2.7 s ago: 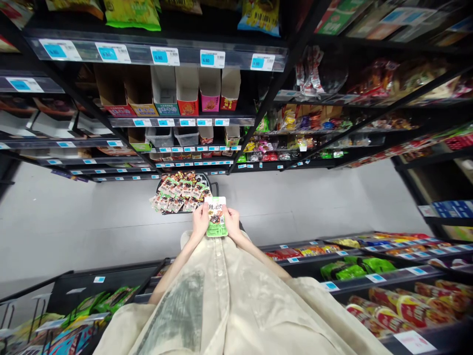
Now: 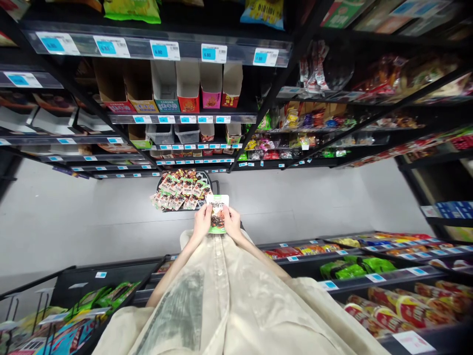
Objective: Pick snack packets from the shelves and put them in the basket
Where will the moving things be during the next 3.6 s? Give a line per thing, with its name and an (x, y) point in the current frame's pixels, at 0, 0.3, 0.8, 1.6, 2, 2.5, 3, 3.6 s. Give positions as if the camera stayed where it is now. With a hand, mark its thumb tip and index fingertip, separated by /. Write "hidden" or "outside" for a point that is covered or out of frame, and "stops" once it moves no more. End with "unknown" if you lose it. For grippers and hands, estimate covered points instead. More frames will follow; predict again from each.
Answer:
green and white snack packets: (217, 214) (217, 214) (218, 214) (216, 213) (216, 208) (213, 214) (216, 206) (213, 196)
left hand: (211, 205)/(209, 215) (211, 205)/(207, 215) (212, 207)/(209, 216) (209, 205)/(208, 207) (219, 213)/(215, 201) (207, 204)/(210, 205) (215, 210)/(210, 198) (211, 197)/(215, 195)
right hand: (224, 207)/(223, 217) (225, 206)/(225, 217) (225, 206)/(224, 216) (224, 205)/(222, 214) (223, 204)/(217, 204) (221, 204)/(219, 209) (224, 201)/(222, 205) (219, 195)/(223, 186)

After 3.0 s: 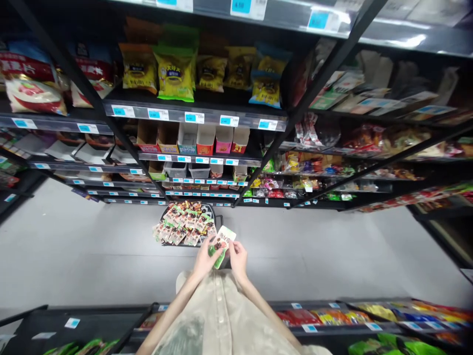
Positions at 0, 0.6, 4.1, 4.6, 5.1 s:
green and white snack packets: (221, 246) (219, 235) (239, 176) stops
left hand: (220, 250)/(216, 236) (216, 235)/(221, 233) (221, 265)/(224, 262) (220, 258)/(222, 258) (208, 246)/(210, 245)
right hand: (230, 241)/(227, 245) (225, 234)/(229, 224) (225, 226)/(224, 222) (214, 234)/(219, 232) (211, 229)/(215, 228)

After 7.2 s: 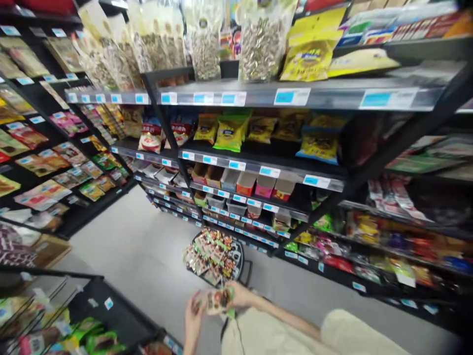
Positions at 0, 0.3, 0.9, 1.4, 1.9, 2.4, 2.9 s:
green and white snack packets: (217, 301) (232, 300) (265, 265) (269, 276) (254, 274) (272, 277) (278, 268)
left hand: (209, 301)/(204, 293) (218, 293)/(213, 290) (268, 268)/(260, 262) (271, 274)/(264, 269) (254, 267)/(251, 265) (272, 270)/(269, 272) (258, 272)/(252, 268)

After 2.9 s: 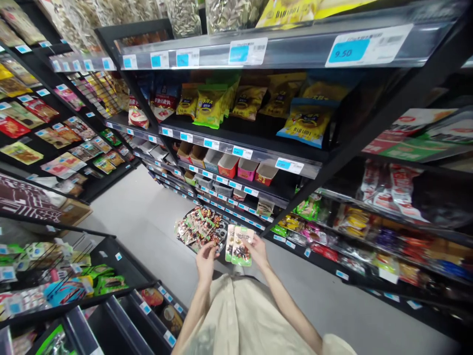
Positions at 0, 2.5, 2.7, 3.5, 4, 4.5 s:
green and white snack packets: (239, 246) (239, 259) (261, 213) hidden hidden hidden
left hand: (216, 246)/(215, 243) (229, 270)/(228, 257) (217, 267)/(219, 260) (212, 281)/(217, 283) (212, 279)/(217, 282) (210, 272)/(214, 273)
right hand: (241, 239)/(243, 234) (245, 257)/(244, 251) (267, 222)/(265, 216) unknown

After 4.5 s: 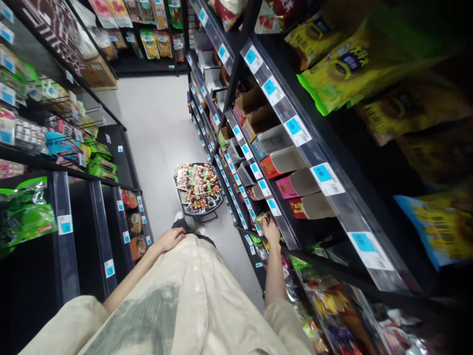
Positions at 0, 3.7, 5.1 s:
green and white snack packets: hidden (174, 181) (240, 277)
left hand: (184, 234)/(186, 236) (168, 179)/(172, 181) (239, 282)/(241, 267)

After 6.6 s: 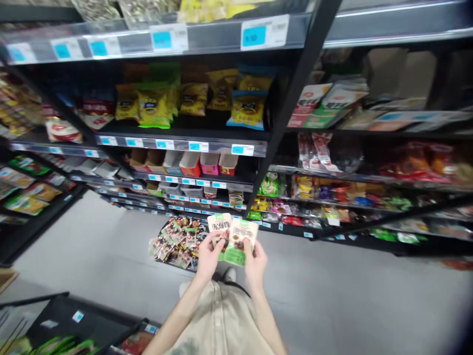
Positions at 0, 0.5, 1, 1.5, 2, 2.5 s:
green and white snack packets: (231, 238) (221, 237) (208, 254) (216, 251) (227, 248) (223, 251)
left hand: (224, 241)/(222, 237) (219, 242)/(221, 234) (204, 247)/(196, 233) (215, 247)/(211, 240) (219, 262)/(221, 234) (214, 257)/(222, 246)
right hand: (246, 242)/(243, 241) (266, 253)/(266, 246) (216, 251)/(222, 236) (218, 252)/(217, 246) (229, 248)/(231, 240) (219, 259)/(215, 249)

